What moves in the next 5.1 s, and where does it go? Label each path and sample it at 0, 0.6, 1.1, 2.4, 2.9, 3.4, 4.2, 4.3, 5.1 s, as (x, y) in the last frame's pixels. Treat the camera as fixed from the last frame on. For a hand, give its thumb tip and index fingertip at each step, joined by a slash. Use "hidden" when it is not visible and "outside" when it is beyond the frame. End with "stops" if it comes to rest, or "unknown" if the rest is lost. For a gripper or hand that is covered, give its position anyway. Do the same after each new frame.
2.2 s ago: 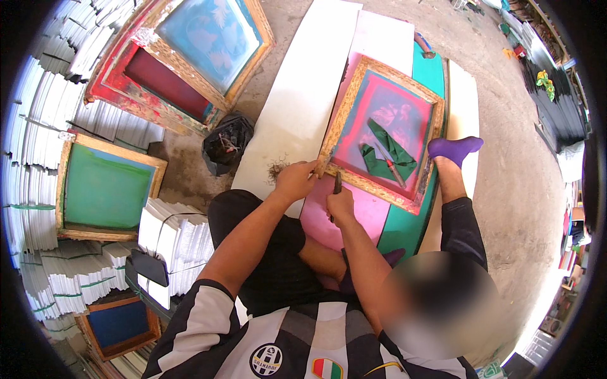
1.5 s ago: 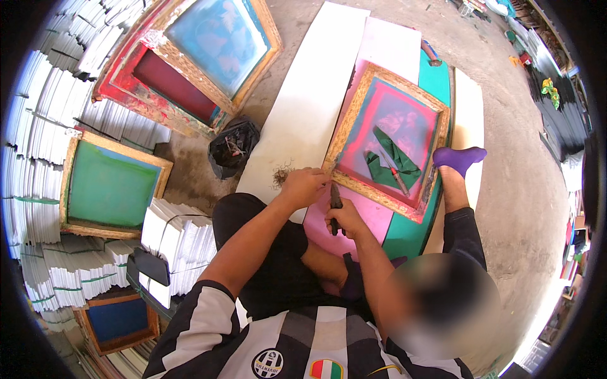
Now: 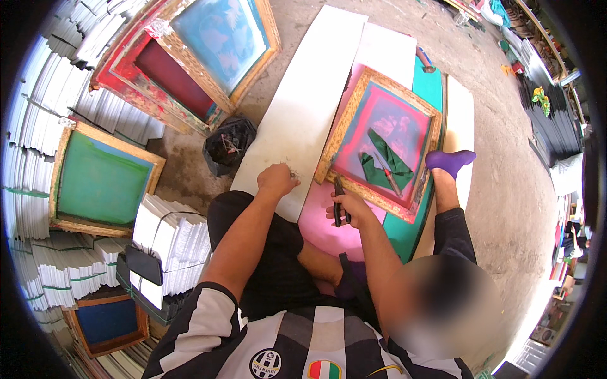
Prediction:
black-handled pliers: (340, 197) (338, 197) (340, 196) (338, 198) (333, 199) (345, 199) (348, 195) (348, 195) (328, 202)
left hand: (299, 185)/(284, 178) (306, 182)/(293, 183) (309, 182)/(296, 184) (318, 182)/(316, 177) (321, 184)/(325, 179) (293, 178)/(287, 176) (306, 179)/(295, 179) (307, 179)/(296, 180) (318, 186)/(319, 184)
right hand: (333, 197)/(333, 194) (331, 197)/(332, 204) (332, 198)/(333, 205) (334, 196)/(338, 201) (329, 203)/(335, 203) (337, 200)/(338, 205) (340, 196)/(342, 200) (340, 196)/(342, 201) (322, 210)/(326, 211)

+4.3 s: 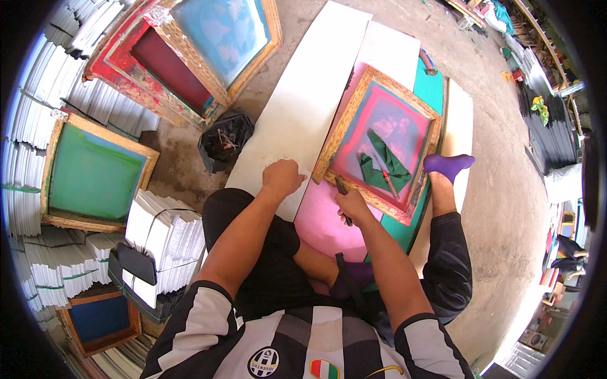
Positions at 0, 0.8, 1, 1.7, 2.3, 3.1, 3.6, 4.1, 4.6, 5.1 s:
black-handled pliers: (344, 195) (324, 202) (327, 205) (333, 206) (351, 197) (339, 196) (336, 193) (346, 195) (337, 196) (336, 191)
left hand: (303, 178)/(292, 178) (315, 186)/(316, 183) (314, 186)/(313, 183) (293, 178)/(289, 176) (295, 183)/(284, 177) (308, 182)/(295, 181) (308, 182)/(297, 181) (313, 184)/(302, 183) (313, 181)/(304, 180) (314, 184)/(311, 177)
right hand: (336, 195)/(338, 201) (318, 209)/(321, 211) (320, 209)/(319, 209) (328, 206)/(324, 210) (342, 194)/(341, 203) (332, 198)/(333, 205) (330, 198)/(330, 203) (335, 191)/(338, 195) (332, 196)/(335, 203) (329, 194)/(334, 200)

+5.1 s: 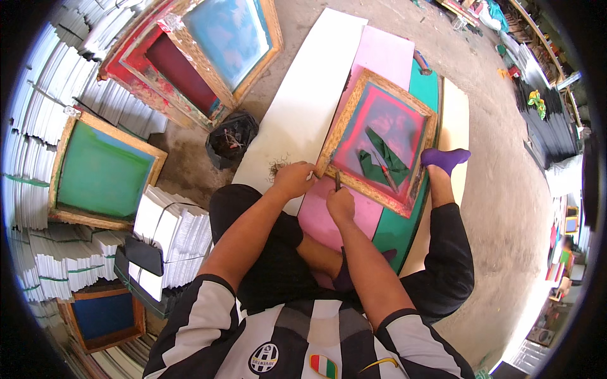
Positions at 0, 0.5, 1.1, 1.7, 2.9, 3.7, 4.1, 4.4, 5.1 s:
black-handled pliers: (338, 188) (341, 190) (326, 194) (311, 192) (340, 186) (323, 193) (335, 197) (335, 194) (335, 190)
left hand: (317, 180)/(313, 174) (319, 181)/(316, 175) (322, 176)/(317, 178) (303, 174)/(299, 178) (316, 174)/(312, 173) (317, 174)/(313, 177) (298, 169)/(292, 167) (291, 169)/(280, 168) (306, 172)/(297, 171)
right hand: (331, 190)/(336, 196) (335, 188)/(336, 195) (322, 199)/(328, 199) (310, 199)/(313, 195) (336, 189)/(339, 196) (318, 198)/(323, 200) (324, 196)/(325, 198) (327, 193)/(329, 196) (330, 193)/(332, 197)

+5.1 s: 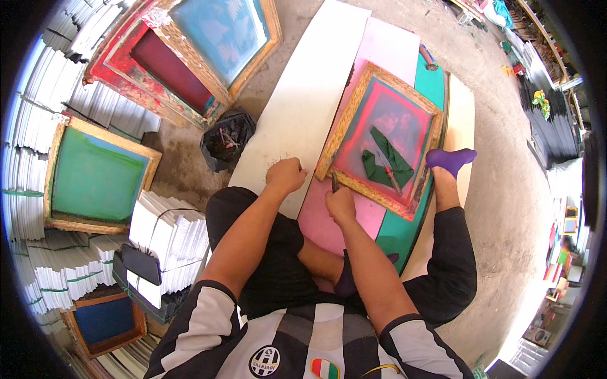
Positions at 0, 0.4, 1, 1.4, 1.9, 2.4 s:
black-handled pliers: (336, 189) (334, 193) (335, 192) (340, 193) (349, 191) (340, 195)
left hand: (306, 172)/(297, 171) (313, 173)/(307, 171) (312, 176)/(307, 175) stops

